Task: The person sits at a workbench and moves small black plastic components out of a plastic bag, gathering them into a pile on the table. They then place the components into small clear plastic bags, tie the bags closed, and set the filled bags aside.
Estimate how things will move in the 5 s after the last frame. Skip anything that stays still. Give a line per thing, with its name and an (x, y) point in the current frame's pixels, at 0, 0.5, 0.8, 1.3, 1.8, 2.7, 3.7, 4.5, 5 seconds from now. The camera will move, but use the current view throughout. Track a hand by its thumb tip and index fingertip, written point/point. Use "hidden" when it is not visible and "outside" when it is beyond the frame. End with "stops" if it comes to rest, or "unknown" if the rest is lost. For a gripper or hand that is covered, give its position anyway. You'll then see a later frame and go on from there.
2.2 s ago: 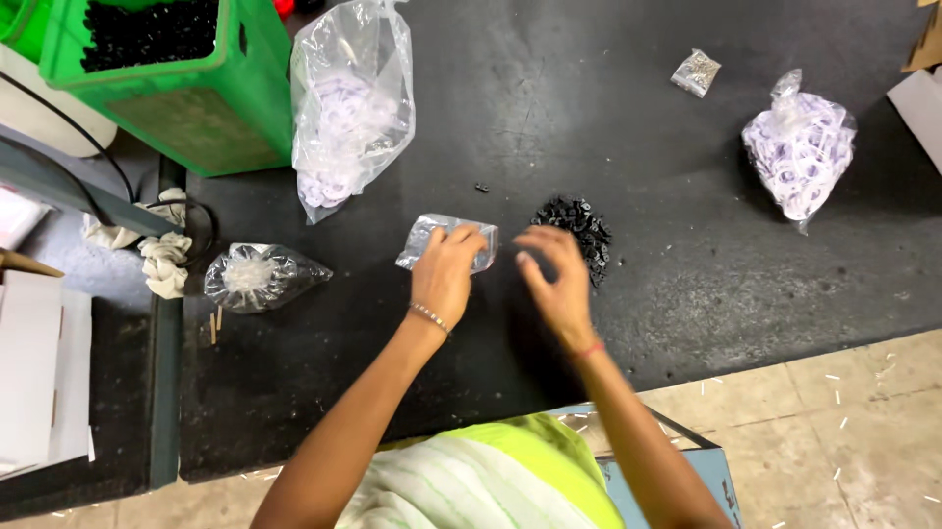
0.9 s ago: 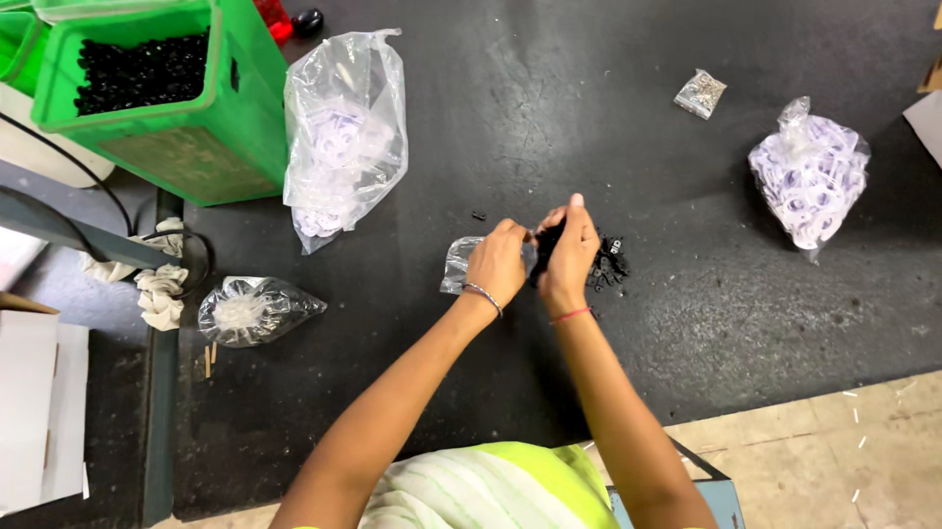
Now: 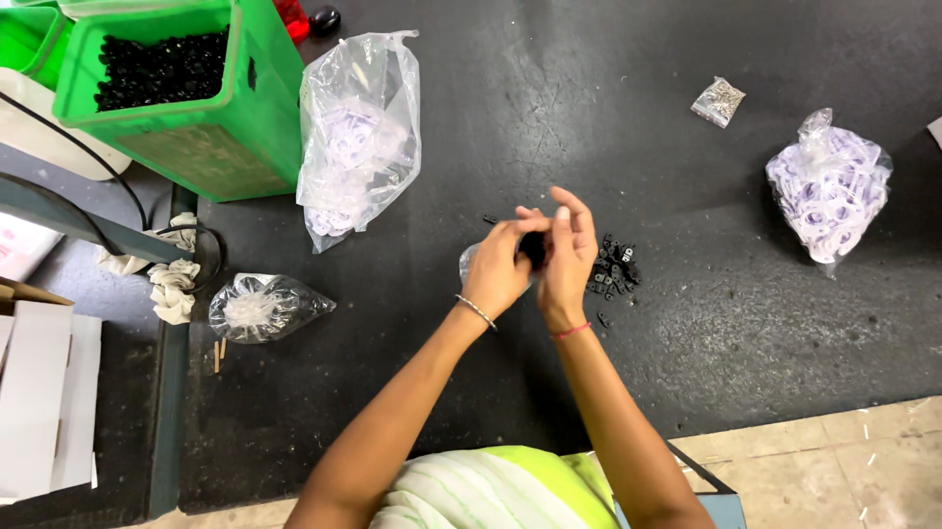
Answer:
small clear zip bag: (474, 262) (485, 235) (487, 232) (471, 255) (470, 257) (505, 246) (492, 238) (472, 234) (494, 252)
bunch of small black plastic components: (533, 248) (570, 268) (565, 268) (546, 243) (561, 251) (513, 244) (518, 233) (526, 237) (532, 240)
left hand: (527, 247)/(535, 219) (456, 227)/(474, 189) (477, 240)/(497, 211) (510, 253)/(529, 227) (527, 253)/(539, 220) (495, 234)/(511, 205) (480, 241)/(494, 210) (482, 213)/(499, 187) (482, 247)/(502, 222)
right hand: (564, 211)/(553, 194) (624, 203)/(622, 192) (569, 261)/(603, 222) (535, 237)/(542, 226) (589, 187)/(575, 215) (542, 203)/(528, 239) (502, 242)/(513, 211) (504, 222)/(521, 223) (542, 191)/(545, 212)

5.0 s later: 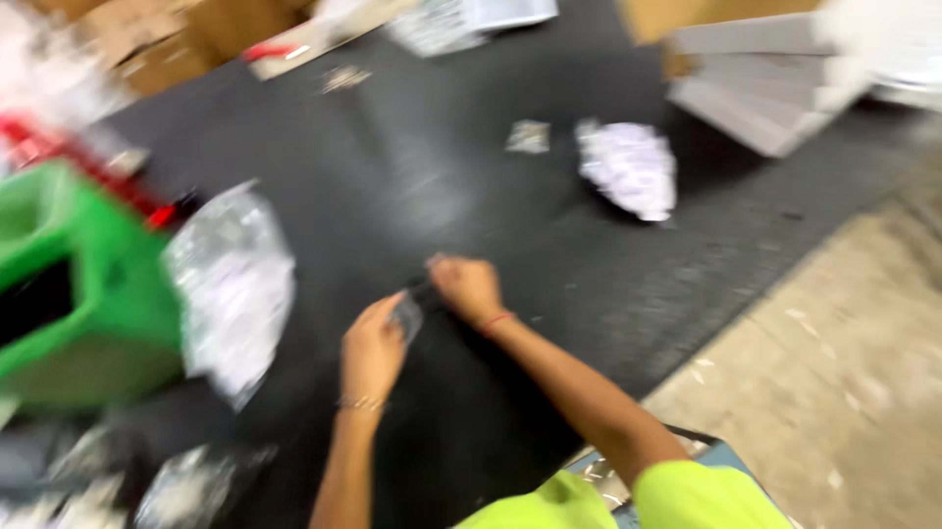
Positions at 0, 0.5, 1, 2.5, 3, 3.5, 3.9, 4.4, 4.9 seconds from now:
small clear zip bag: (405, 317) (402, 315) (399, 307) hidden hidden (380, 335) (385, 345) (378, 344) (422, 310)
bunch of small black plastic components: (425, 291) (409, 300) hidden hidden hidden hidden (462, 297) (486, 294) (463, 279)
right hand: (418, 249)/(432, 265) (404, 234)/(405, 271) (427, 286)/(443, 242) unknown

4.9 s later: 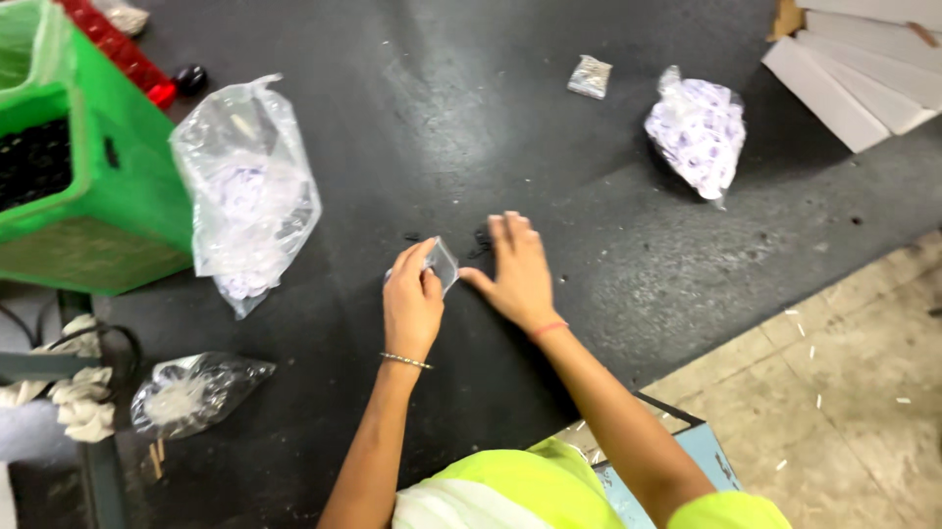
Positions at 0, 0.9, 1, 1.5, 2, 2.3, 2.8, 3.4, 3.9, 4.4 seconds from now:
small clear zip bag: (439, 264) (444, 277) (444, 278) (461, 279) (429, 283) (417, 285) (435, 274) (426, 287) (442, 274) (435, 276)
bunch of small black plastic components: (484, 240) hidden hidden hidden (516, 269) (408, 293) (407, 292) (408, 298) (446, 281) (410, 289)
left hand: (426, 269)/(429, 239) (442, 269)/(451, 239) (440, 265)/(452, 234) (448, 278)/(455, 251) (460, 278)/(465, 256) (453, 271)/(450, 248) (449, 273)/(454, 249) (457, 284)/(460, 257) (443, 278)/(447, 251) (460, 272)/(467, 247)
right hand: (460, 267)/(498, 212) (482, 272)/(482, 257) (480, 270)/(482, 253) (478, 281)/(482, 256) (497, 256)/(500, 245) (461, 263)/(456, 249) (530, 288)/(502, 272) (516, 273)/(509, 261) (493, 248)/(487, 236) (523, 277)/(512, 269)

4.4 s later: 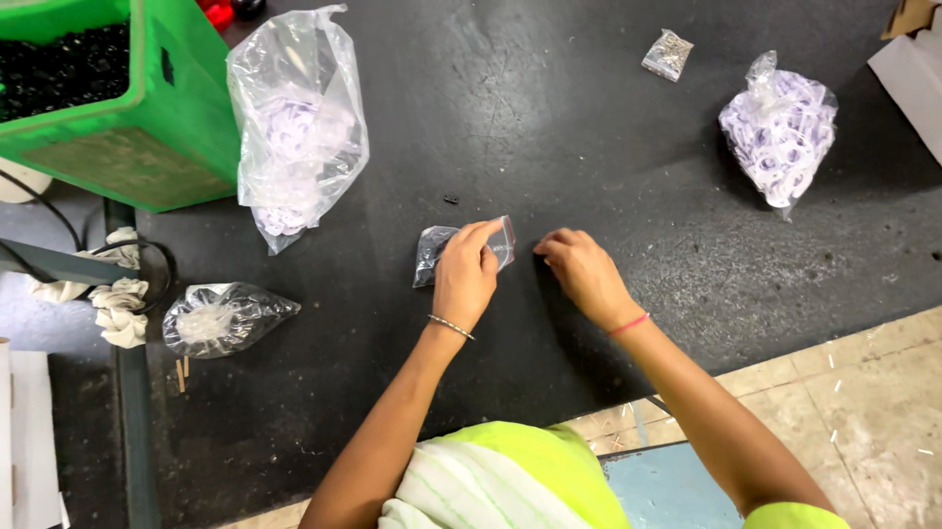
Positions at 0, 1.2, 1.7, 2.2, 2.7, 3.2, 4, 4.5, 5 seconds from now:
small clear zip bag: (459, 247) (454, 254) (449, 257) (454, 251) (448, 256) stops
left hand: (486, 248)/(497, 222) (484, 257)/(493, 230) (481, 260)/(491, 232) (484, 253)/(495, 228) (476, 258)/(487, 233) (479, 258)/(490, 233) (482, 258)/(495, 236) (474, 262)/(487, 237) (479, 266)/(492, 241)
right hand: (551, 262)/(541, 252) (565, 279)/(558, 267) (529, 246)/(522, 232) (575, 292)/(563, 277) (564, 283)/(564, 266) (583, 248)/(580, 238) (578, 284)/(584, 279) (582, 305)/(591, 293) (536, 286)/(545, 278)

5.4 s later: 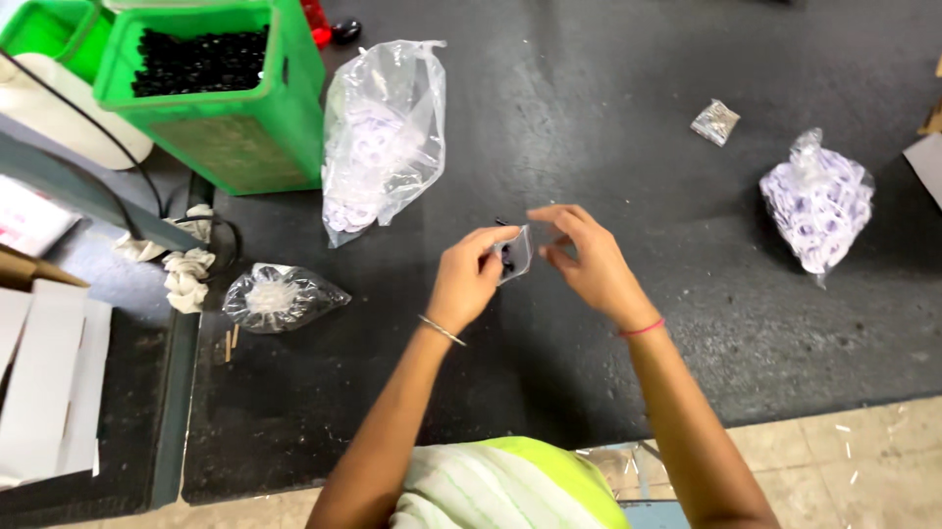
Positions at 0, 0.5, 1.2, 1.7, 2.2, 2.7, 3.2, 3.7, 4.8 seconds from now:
small clear zip bag: (509, 256) (497, 281) (510, 280) (537, 280) (555, 282) (550, 291) (585, 283) (923, 196) (883, 160)
bunch of small black plastic components: (505, 262) (497, 292) (510, 287) (535, 288) (554, 292) (550, 296) (583, 293) hidden (874, 176)
small packet of metal parts: (715, 122) (715, 122) (715, 122) (715, 122) (715, 122) (715, 122) (715, 122) (715, 122) (808, 214)
left hand: (494, 255)/(512, 230) (499, 269)/(490, 247) (504, 257)/(506, 257) (523, 254)/(521, 252) (526, 248)/(517, 249) (539, 270)/(535, 263) (575, 266)/(565, 243) (550, 278)/(546, 242) (563, 255)/(568, 245)
right hand: (544, 250)/(534, 217) (509, 251)/(506, 246) (529, 254)/(525, 248) (564, 248)/(566, 249) (593, 258)/(598, 260) (570, 277)/(569, 266) (617, 264)/(622, 257) outside (795, 190)/(816, 183)

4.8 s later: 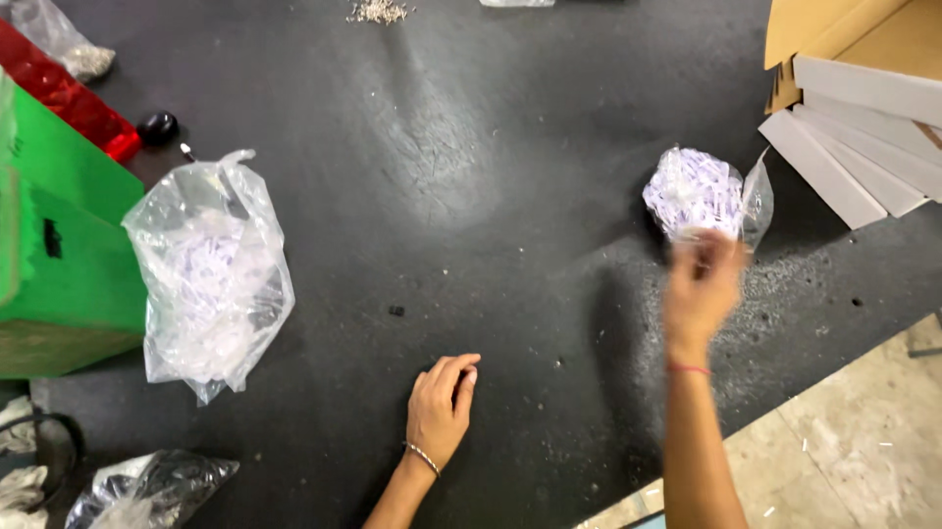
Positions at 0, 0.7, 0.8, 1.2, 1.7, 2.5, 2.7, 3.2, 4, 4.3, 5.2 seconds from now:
single black plastic component: (396, 310) (427, 306) (429, 303) hidden hidden hidden hidden hidden hidden hidden hidden
small packet of metal parts: (704, 256) hidden hidden hidden hidden hidden hidden hidden (764, 318) stops
large open clear bag of white and purple pieces: (210, 276) (210, 276) (210, 276) (210, 276) (210, 276) (210, 276) (210, 276) (161, 281) (301, 433) (341, 426) (509, 403)
left hand: (473, 372)/(475, 358) (422, 312)/(414, 312) (420, 311)/(413, 312) (279, 341)/(277, 332) unknown
right hand: (684, 242)/(702, 232) (541, 300)/(537, 292) (508, 306)/(503, 299) (454, 299)/(449, 295) (449, 304)/(443, 301) (411, 309)/(400, 275) (333, 233)/(296, 175) (224, 172)/(209, 157) outside (431, 404)/(408, 396) (631, 299)/(620, 291)

